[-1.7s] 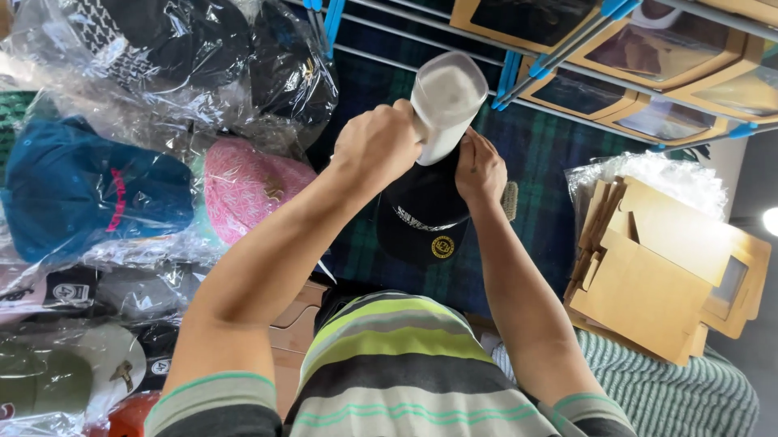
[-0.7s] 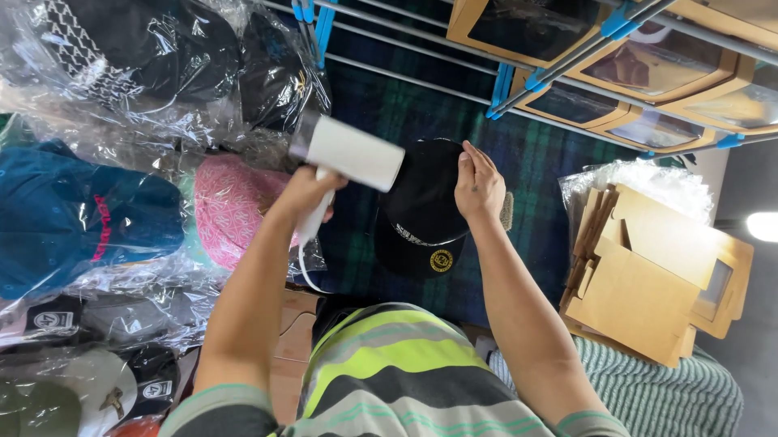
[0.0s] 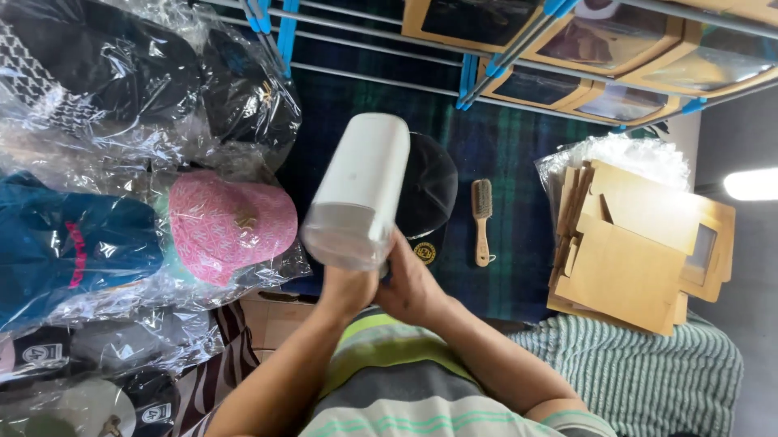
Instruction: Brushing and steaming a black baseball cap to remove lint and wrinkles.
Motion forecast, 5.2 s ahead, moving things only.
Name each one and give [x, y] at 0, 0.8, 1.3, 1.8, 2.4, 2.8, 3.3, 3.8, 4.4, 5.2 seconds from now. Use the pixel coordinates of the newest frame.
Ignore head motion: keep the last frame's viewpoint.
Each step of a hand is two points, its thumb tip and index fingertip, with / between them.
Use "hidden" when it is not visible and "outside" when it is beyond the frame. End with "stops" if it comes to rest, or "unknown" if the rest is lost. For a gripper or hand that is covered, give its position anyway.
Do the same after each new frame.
white handheld garment steamer: [357, 194] [455, 137] [450, 130] [456, 130] [459, 137] [473, 147] [499, 163] [498, 146] [497, 234] [490, 128]
left hand: [381, 228]/[365, 211] [382, 161]/[378, 141] [377, 160]/[374, 143] [376, 161]/[376, 144] [384, 151]/[385, 134] [387, 157]/[384, 135] [382, 158]/[378, 139] stops
right hand: [351, 276]/[371, 212] [464, 183]/[484, 158] [461, 173]/[478, 139] [472, 166]/[487, 134] [470, 175]/[485, 147] [481, 186]/[497, 162] [514, 177]/[504, 190] [502, 175]/[504, 175] [500, 259]/[490, 257] [509, 142]/[499, 152]

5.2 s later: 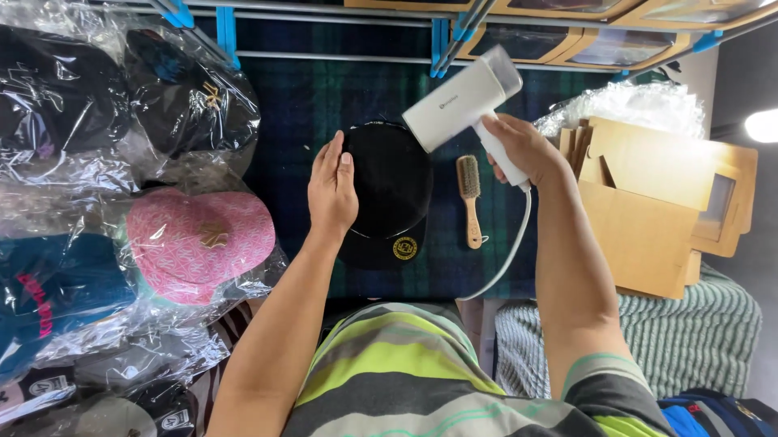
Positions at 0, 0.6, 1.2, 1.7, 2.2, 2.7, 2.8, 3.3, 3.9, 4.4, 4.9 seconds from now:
white handheld garment steamer: [464, 103] [477, 191] [486, 205] [447, 90] [484, 213] [450, 235] [448, 230] [440, 242] [464, 259] [484, 170] [490, 243]
left hand: [345, 154]/[340, 132] [345, 153]/[339, 129] [348, 154]/[342, 130] [346, 154]/[340, 131] [347, 154]/[341, 132] [348, 228]/[352, 224] stops
right hand: [486, 119]/[479, 128] [483, 214]/[469, 222] [492, 234]/[485, 229] [458, 122]/[466, 111] [493, 236]/[480, 241] [441, 271]/[455, 262] [442, 270]/[459, 257] [431, 282]/[451, 278] [461, 297]/[475, 292] [485, 209]/[490, 205] [489, 272]/[484, 272]

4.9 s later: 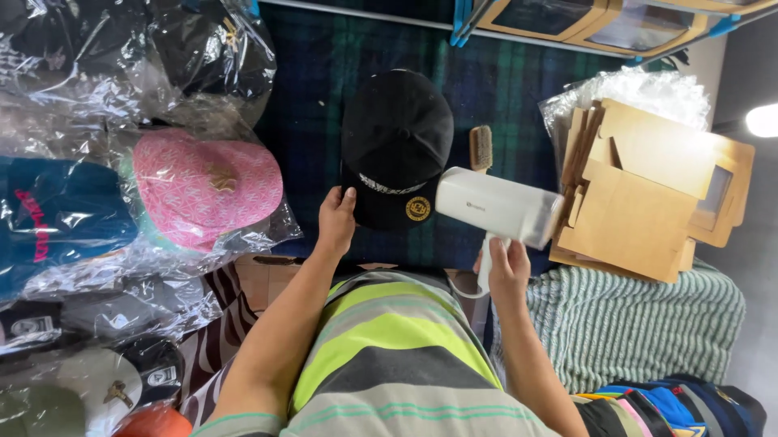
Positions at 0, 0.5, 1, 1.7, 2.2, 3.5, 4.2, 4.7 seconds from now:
white handheld garment steamer: [497, 210] [425, 184] [377, 189] [340, 206] [366, 194] [347, 226] [367, 178] [373, 183]
left hand: [348, 192]/[354, 195] [351, 193]/[355, 197] [333, 201]/[333, 191] [339, 247]/[328, 222] [356, 232]/[344, 201] [368, 240]/[373, 249] [383, 212]/[344, 166] [390, 221]/[347, 177]
right hand: [495, 238]/[489, 240] [429, 225]/[452, 213] [389, 235]/[406, 209] [388, 103]/[381, 80] [387, 92]/[379, 71] stops

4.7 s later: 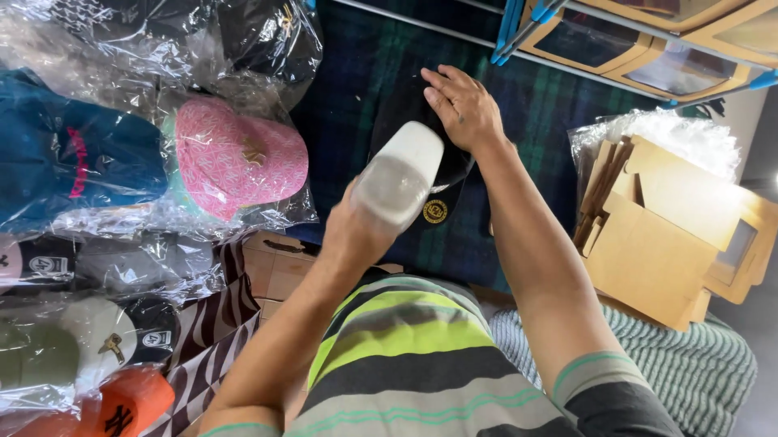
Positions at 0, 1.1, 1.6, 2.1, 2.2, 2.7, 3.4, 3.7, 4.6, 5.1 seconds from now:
white handheld garment steamer: [399, 176] [392, 173] [409, 65] [337, 64] [327, 101] [319, 126] [327, 88] [308, 146] [467, 198] [458, 190]
left hand: [410, 215]/[375, 167] [397, 211]/[376, 176] [407, 106]/[373, 100] [347, 93]/[332, 93] [323, 126]/[326, 139] [329, 149]/[320, 158] [330, 107]/[317, 121] [333, 170]/[333, 187] [436, 76]/[446, 71] [432, 77]/[444, 72]
right hand: [430, 90]/[424, 71] [431, 92]/[426, 73] [447, 87]/[441, 76] [451, 88]/[447, 69] [452, 87]/[447, 69] [450, 87]/[448, 70] [475, 78]/[467, 74] [414, 178]/[419, 175] [457, 246]/[465, 242] [447, 237]/[454, 239]

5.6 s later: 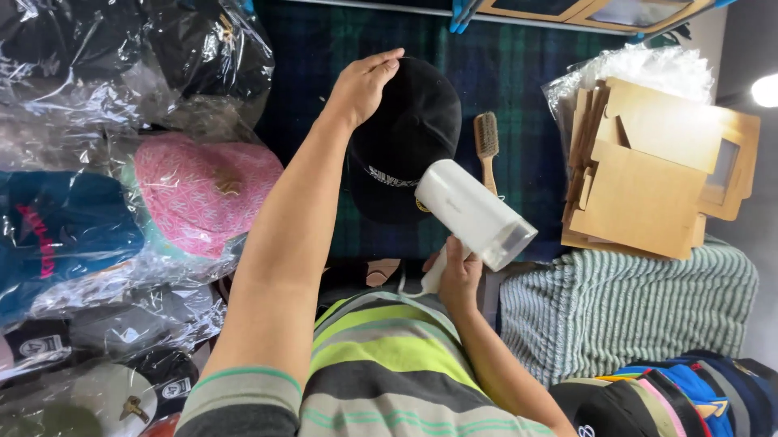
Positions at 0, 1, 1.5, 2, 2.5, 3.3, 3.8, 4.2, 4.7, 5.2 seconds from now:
white handheld garment steamer: [473, 216] [446, 222] [461, 219] [474, 213] [495, 105] [475, 57] [508, 121] [518, 123] [504, 168] [474, 24]
right hand: [450, 237]/[441, 255] [422, 233]/[412, 237] [438, 235]/[436, 236] [442, 243]/[448, 232] [478, 141]/[502, 126] [475, 98]/[502, 77] [517, 131]/[508, 154] [515, 144]/[514, 153] [512, 178]/[498, 197] [470, 64]/[490, 51]

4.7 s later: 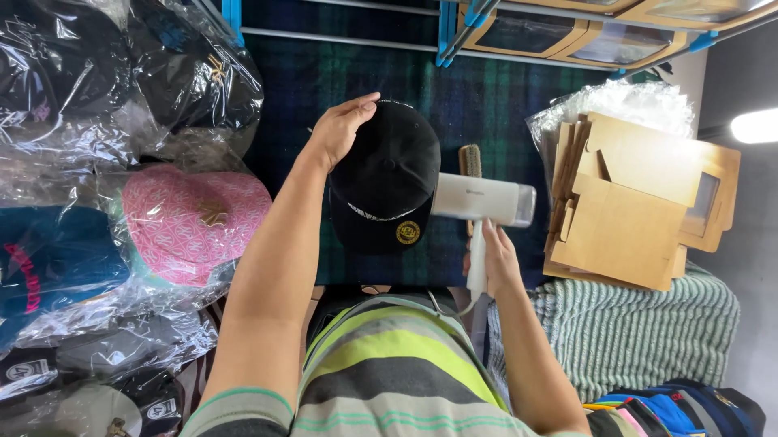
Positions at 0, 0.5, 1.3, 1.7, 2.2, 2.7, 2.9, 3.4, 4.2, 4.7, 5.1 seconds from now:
white handheld garment steamer: [483, 204] [445, 82] [495, 198] [465, 88] [482, 219] [408, 263] [351, 246] [328, 235] [446, 239] [322, 223] [249, 212]
left hand: [375, 108]/[381, 98] [375, 106]/[380, 98] [374, 109]/[377, 97] [370, 106]/[372, 98] [337, 208]/[337, 196] [342, 222]/[347, 217] [321, 223]/[336, 220] [297, 226]/[329, 230] [341, 226]/[343, 224] [296, 225]/[331, 231] [321, 248]/[300, 226]
right hand: [490, 214]/[477, 231] [440, 120]/[462, 104] [493, 211]/[486, 216] [469, 116]/[481, 110] [483, 235]/[479, 240] [414, 290]/[432, 278] [367, 277]/[383, 251] [351, 269]/[366, 231] [454, 267]/[474, 252] [337, 262]/[356, 235] [283, 273]/[286, 237]

